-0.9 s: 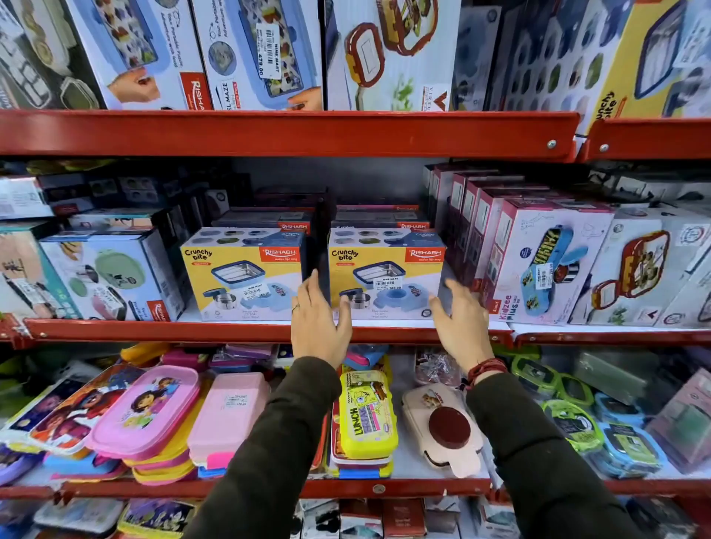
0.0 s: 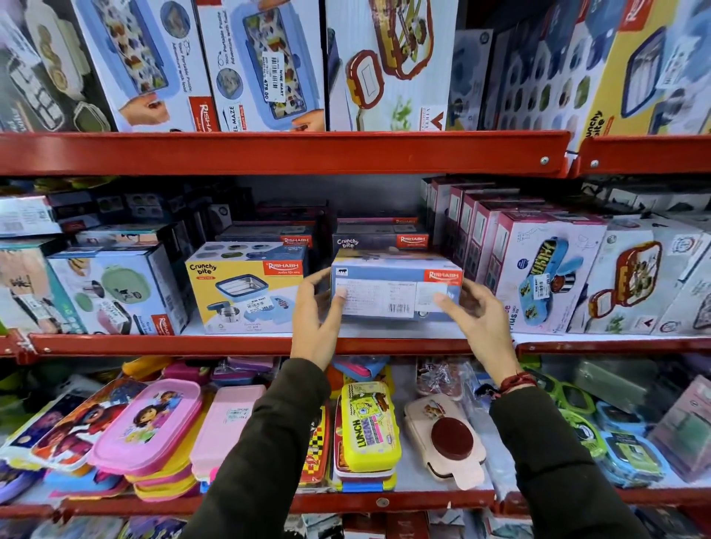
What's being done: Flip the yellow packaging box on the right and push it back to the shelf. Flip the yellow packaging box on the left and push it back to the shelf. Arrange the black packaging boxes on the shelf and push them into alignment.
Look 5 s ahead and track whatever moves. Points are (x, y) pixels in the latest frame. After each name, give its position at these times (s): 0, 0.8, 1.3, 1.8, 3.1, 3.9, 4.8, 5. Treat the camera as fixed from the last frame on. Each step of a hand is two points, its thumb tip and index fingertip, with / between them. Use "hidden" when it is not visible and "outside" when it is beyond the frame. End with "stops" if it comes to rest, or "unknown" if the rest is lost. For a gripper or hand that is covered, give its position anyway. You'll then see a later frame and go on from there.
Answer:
yellow and black Crunchy Bite box: (248, 289) (248, 289) (248, 289) (248, 289) (232, 283) (240, 288) stops
left hand: (344, 291)/(334, 275) (333, 288)/(326, 264) (339, 286)/(326, 262) (289, 302)/(291, 282) (168, 292)/(156, 272) (174, 286)/(176, 265) (172, 270)/(197, 266) (163, 280)/(190, 271)
right hand: (434, 298)/(446, 280) (432, 291)/(443, 273) (430, 290)/(443, 278) (385, 307)/(392, 295) (285, 309)/(295, 279) (290, 293)/(302, 268) (291, 275)/(300, 266) (304, 284)/(302, 269)

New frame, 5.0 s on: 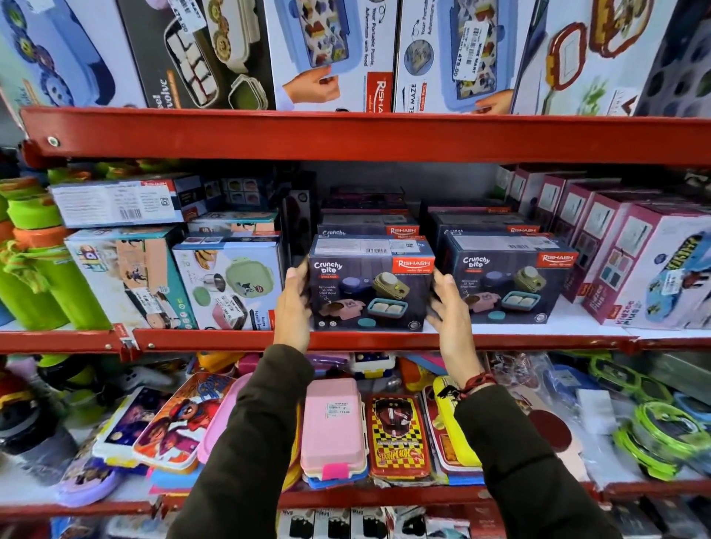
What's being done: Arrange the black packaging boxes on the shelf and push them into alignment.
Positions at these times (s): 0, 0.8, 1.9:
left hand: (292, 274)/(307, 263) (300, 293)/(293, 274) (466, 262)/(449, 264)
right hand: (445, 279)/(432, 263) (462, 292)/(446, 274) (603, 271)/(568, 268)

